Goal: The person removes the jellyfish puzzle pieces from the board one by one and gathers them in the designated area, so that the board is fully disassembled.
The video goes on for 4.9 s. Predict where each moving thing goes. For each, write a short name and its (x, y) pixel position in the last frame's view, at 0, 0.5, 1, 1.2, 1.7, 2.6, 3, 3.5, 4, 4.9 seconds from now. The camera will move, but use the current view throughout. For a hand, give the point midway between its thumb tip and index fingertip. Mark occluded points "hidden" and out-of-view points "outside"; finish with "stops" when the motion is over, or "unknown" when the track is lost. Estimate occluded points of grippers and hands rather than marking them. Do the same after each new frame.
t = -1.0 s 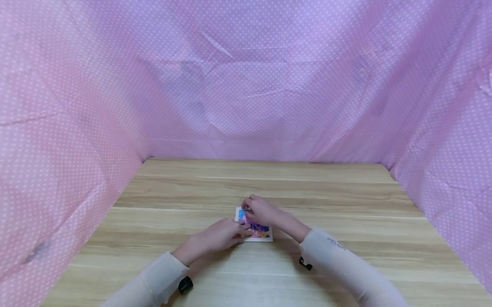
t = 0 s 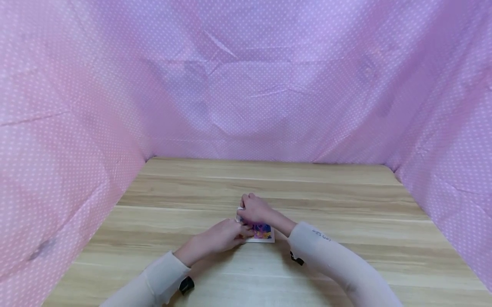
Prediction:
blue and pink corner puzzle piece: hidden hidden hidden hidden hidden hidden (246, 213) (255, 210) (276, 208) (286, 212)
right hand: (238, 213) (237, 212) (241, 210) (240, 211) (238, 212) (240, 215) (245, 213) (255, 209) (275, 206) (285, 211)

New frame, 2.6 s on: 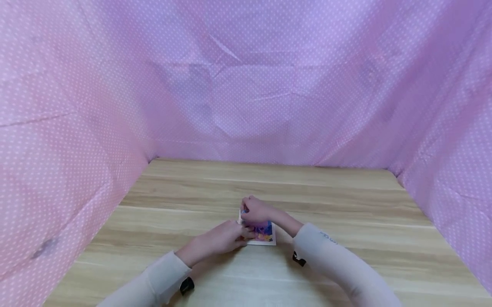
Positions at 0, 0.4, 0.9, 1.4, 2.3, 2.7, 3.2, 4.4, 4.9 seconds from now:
blue and pink corner puzzle piece: hidden (248, 215) (257, 212) (278, 210) (288, 215) stops
right hand: (241, 217) (247, 215) (257, 211) (277, 209) (287, 213) (288, 214) (287, 210) (247, 217) (247, 219)

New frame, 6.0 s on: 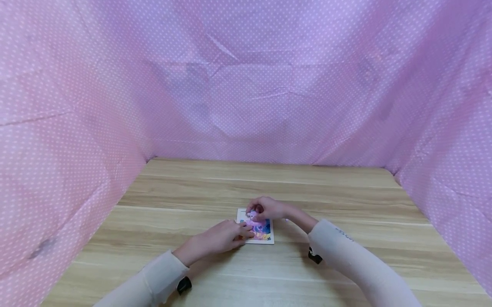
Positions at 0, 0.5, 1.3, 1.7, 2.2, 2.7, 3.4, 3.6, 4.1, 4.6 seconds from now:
pink puzzle piece with jellyfish eyes: (254, 216) (257, 212) (283, 202) (294, 207) (301, 213) stops
right hand: (248, 219) (252, 212) (283, 202) (295, 206) (302, 213) (302, 213) (299, 208) (291, 207) (270, 209) (259, 213)

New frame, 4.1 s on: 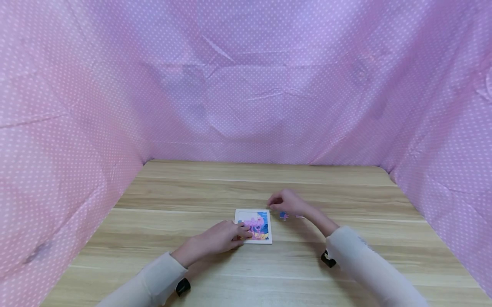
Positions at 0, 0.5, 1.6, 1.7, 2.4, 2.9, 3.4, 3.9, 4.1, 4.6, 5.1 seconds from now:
blue corner puzzle piece with pink patch: (264, 217) (264, 217) (263, 217) (264, 217) (265, 212) (268, 206) (279, 206) (293, 210) (299, 209) (313, 211) (318, 214)
right hand: (267, 208) (256, 212) (256, 214) (256, 214) (261, 215) (267, 209) (276, 205) (292, 207) (298, 207) (313, 210) (318, 213)

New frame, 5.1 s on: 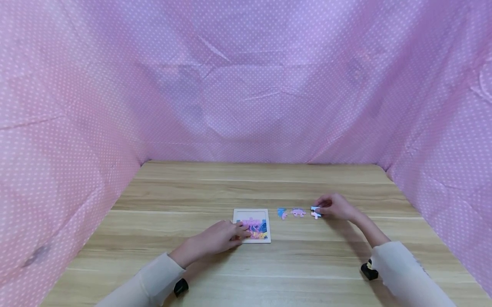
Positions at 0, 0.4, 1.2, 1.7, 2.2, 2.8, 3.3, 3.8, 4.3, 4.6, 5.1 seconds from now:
right hand: (316, 211) (315, 213) (295, 206) (273, 209) (254, 215) (259, 221) (260, 226) stops

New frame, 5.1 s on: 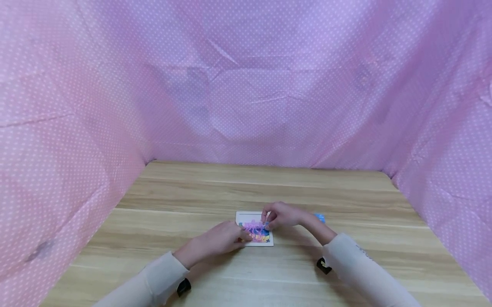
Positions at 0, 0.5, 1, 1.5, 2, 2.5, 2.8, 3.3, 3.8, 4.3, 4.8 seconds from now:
pink and dark blue edge puzzle piece: (264, 225) (265, 225) (274, 220) (295, 222) (320, 231) (326, 233) stops
right hand: (265, 228) (264, 227) (275, 222) (299, 223) (324, 230) (329, 234) (328, 235) (315, 224) (281, 220) (259, 220) (253, 227)

